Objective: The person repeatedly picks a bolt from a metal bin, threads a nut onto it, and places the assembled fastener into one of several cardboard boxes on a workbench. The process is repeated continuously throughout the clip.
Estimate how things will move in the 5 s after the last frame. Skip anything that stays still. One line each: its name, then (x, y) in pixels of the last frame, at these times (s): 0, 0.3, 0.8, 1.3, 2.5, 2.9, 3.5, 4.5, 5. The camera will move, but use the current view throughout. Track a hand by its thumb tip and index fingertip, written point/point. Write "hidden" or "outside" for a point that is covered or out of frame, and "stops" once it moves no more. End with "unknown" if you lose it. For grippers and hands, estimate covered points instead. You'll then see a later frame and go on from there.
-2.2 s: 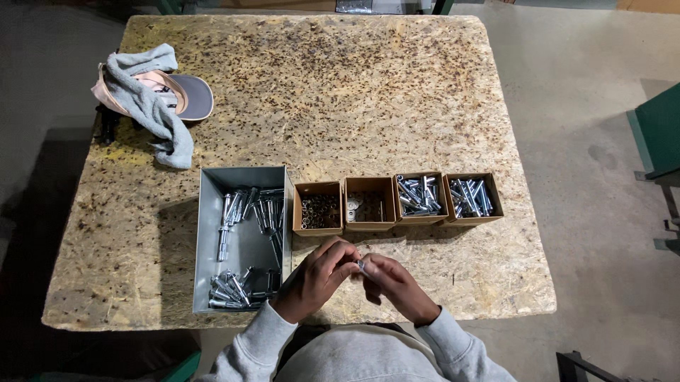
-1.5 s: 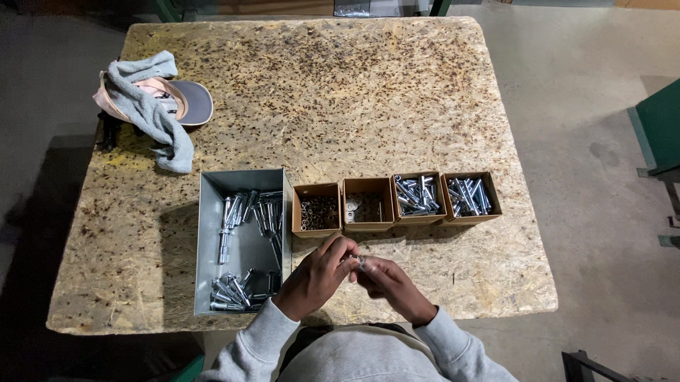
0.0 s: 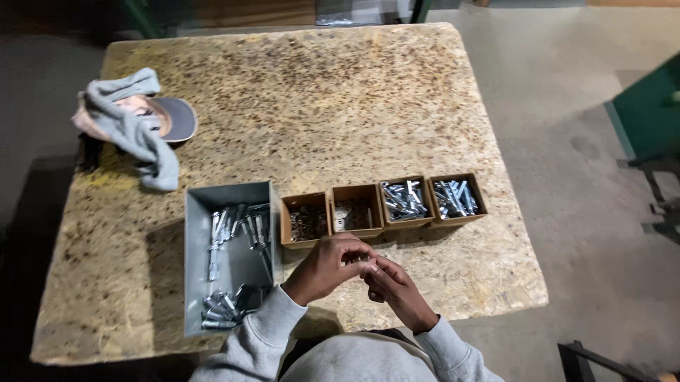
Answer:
steel anchor bolt: (369, 265) (392, 267) (425, 270) (480, 188) hidden hidden hidden hidden hidden
small metal sleeve: hidden hidden (385, 188) (339, 181) hidden (347, 157) hidden hidden hidden
steel anchor bolt: hidden hidden hidden hidden hidden hidden (299, 219) (332, 226) (335, 236)
left hand: (372, 264)/(373, 258) (386, 233)/(389, 203) (398, 196)/(398, 188) (242, 234)/(232, 220) (252, 242)/(243, 248) (244, 253)/(241, 249) (283, 243)/(281, 237) (320, 243)/(322, 250) (328, 227)/(333, 222)
right hand: (370, 265)/(356, 258) (395, 263)/(382, 271) (429, 264)/(412, 272) (486, 200)/(490, 185) (338, 182)/(344, 177) (346, 171)/(343, 167) (392, 211)/(381, 204) (333, 234)/(323, 234) (333, 244)/(343, 235)

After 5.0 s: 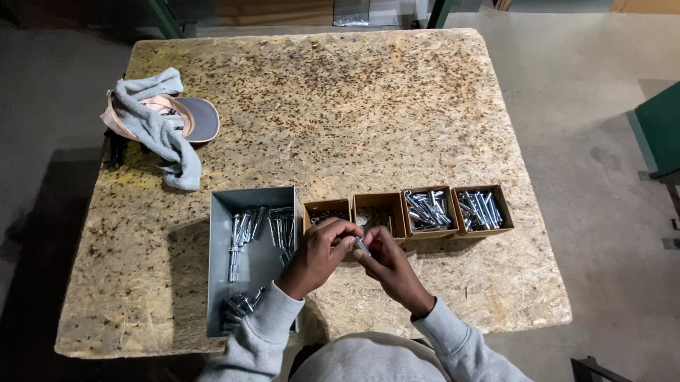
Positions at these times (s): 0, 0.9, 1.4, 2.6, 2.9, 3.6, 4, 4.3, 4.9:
steel anchor bolt: (360, 246) (362, 244) (377, 246) (422, 273) (434, 257) (493, 220) hidden hidden hidden
left hand: (354, 237)/(359, 232) (356, 220)/(348, 226) (389, 254)/(388, 237) (368, 235)/(365, 224) (433, 238)/(431, 238) (414, 260)/(413, 245) (264, 260)/(265, 252) (256, 244)/(250, 225) (266, 255)/(258, 249)
right hand: (357, 253)/(367, 245) (369, 236)/(360, 246) (384, 245)/(378, 252) (423, 265)/(412, 269) (440, 262)/(427, 272) (499, 228)/(487, 232) (478, 219)/(484, 214) (461, 227)/(460, 215) (318, 275)/(312, 267)

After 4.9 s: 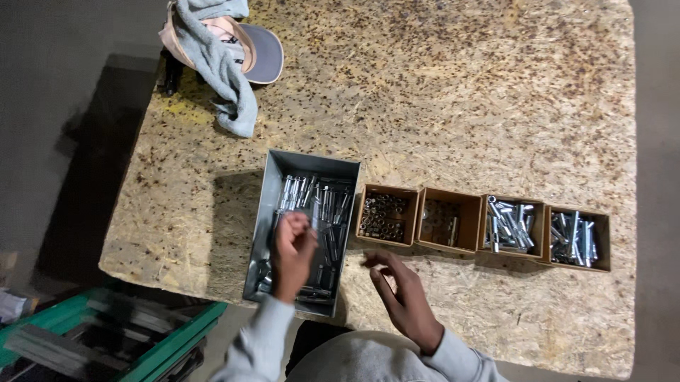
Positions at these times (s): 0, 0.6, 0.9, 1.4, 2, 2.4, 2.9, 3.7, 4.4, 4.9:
steel anchor bolt: (314, 215) (382, 292) (413, 297) (440, 298) (453, 313) (438, 297) (424, 298) (432, 283) (468, 286) (503, 294)
left hand: (313, 231)/(306, 221) (374, 292)/(376, 289) (411, 290)/(393, 290) (440, 283)/(420, 288) (450, 295)/(431, 302) (440, 285)/(417, 292) (425, 289)/(401, 290) (410, 238)/(394, 241) (472, 264)/(477, 254) (509, 246)/(513, 248)
right hand: (371, 274)/(365, 262) (388, 286)/(396, 311) (401, 298)/(401, 294) (439, 298)/(436, 297) (447, 317)/(451, 302) (443, 293)/(434, 307) (433, 291)/(419, 304) (437, 281)/(425, 288) (472, 280)/(456, 290) (508, 295)/(492, 289)

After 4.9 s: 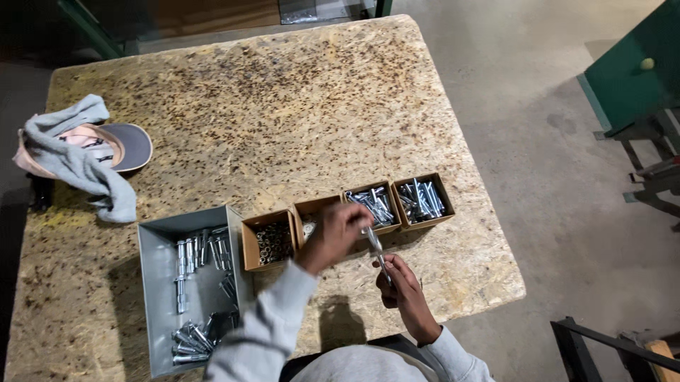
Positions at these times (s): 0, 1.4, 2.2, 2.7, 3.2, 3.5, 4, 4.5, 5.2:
steel anchor bolt: hidden (195, 254) (298, 295) (306, 287) (300, 286) (294, 287) (293, 286) (302, 285) (302, 286)
left hand: (369, 224)/(371, 224) (215, 263)/(213, 275) (292, 282)/(282, 285) (301, 282)/(286, 279) (293, 275)/(279, 287) (291, 290)/(276, 279) (296, 286)/(277, 277) (302, 275)/(285, 276) (295, 263)/(282, 274)
right hand: (385, 263)/(375, 265) (335, 274)/(330, 264) (294, 282)/(292, 308) (296, 284)/(293, 291) (287, 300)/(289, 292) (296, 284)/(290, 282) (295, 284)/(288, 280) (299, 280)/(290, 280) (302, 266)/(295, 289)

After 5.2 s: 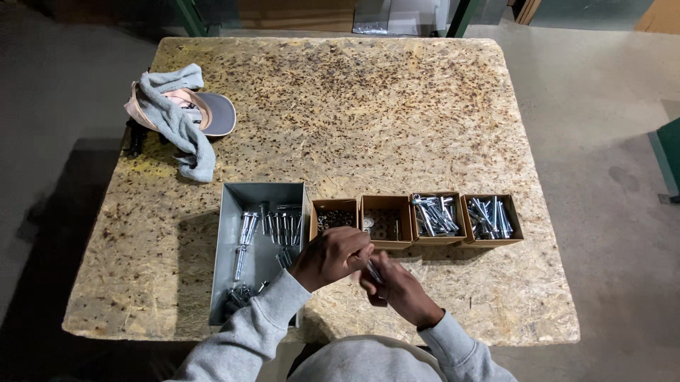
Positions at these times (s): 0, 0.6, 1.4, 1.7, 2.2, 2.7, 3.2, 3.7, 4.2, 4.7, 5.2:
steel anchor bolt: (373, 272) (372, 269) (381, 267) (382, 264) (405, 263) (434, 267) (477, 257) (474, 219) hidden hidden hidden
steel anchor bolt: hidden hidden hidden hidden hidden hidden (264, 222) (251, 225) (270, 228) (364, 285) (362, 270)
left hand: (372, 248)/(356, 256) (372, 246)/(357, 256) (376, 249)/(361, 256) (378, 244)/(362, 253) (412, 267)/(415, 247) (439, 260)/(440, 247) (423, 217)/(420, 199) (260, 247)/(258, 235) (275, 245)/(260, 236) (359, 270)/(355, 267) (362, 267)/(345, 273)
right hand: (376, 252)/(363, 273) (378, 253)/(363, 280) (384, 257)/(371, 266) (379, 267)/(379, 262) (408, 259)/(393, 255) (435, 260)/(428, 263) (473, 263)/(465, 259) (474, 224)/(479, 212) (409, 258)/(404, 248) (358, 274)/(354, 299) (365, 276)/(358, 296)

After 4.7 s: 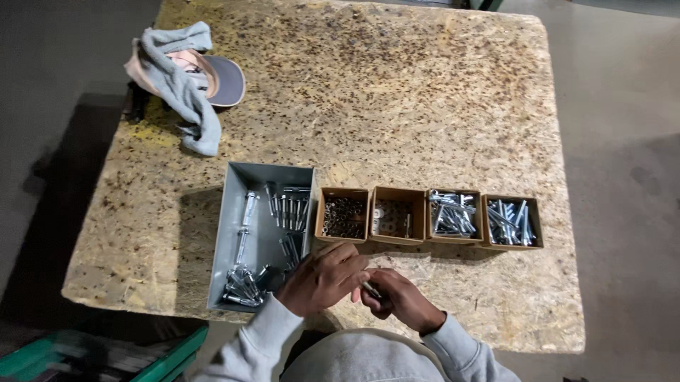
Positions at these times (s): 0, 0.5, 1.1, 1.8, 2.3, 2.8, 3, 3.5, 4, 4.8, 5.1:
steel anchor bolt: (370, 289) (369, 273) (363, 279) (371, 287) (375, 288) (383, 295) (386, 289) (397, 299) (401, 297) (399, 291) (397, 285)
left hand: (366, 269)/(361, 265) (369, 268)/(351, 272) (365, 271)/(352, 272) (369, 279)/(349, 280) (370, 275)/(357, 280) (374, 275)/(359, 281) (381, 280)/(365, 286) (385, 280)/(374, 288) (388, 277)/(372, 285) (383, 272)/(370, 284) (382, 265)/(367, 279)
right hand: (364, 272)/(358, 298) (371, 275)/(361, 294) (358, 284)/(360, 278) (372, 272)/(359, 297) (378, 270)/(362, 301) (373, 289)/(371, 285) (384, 283)/(377, 298) (395, 282)/(383, 297) (386, 297)/(398, 286) (385, 293)/(394, 284) (388, 283)/(397, 281)

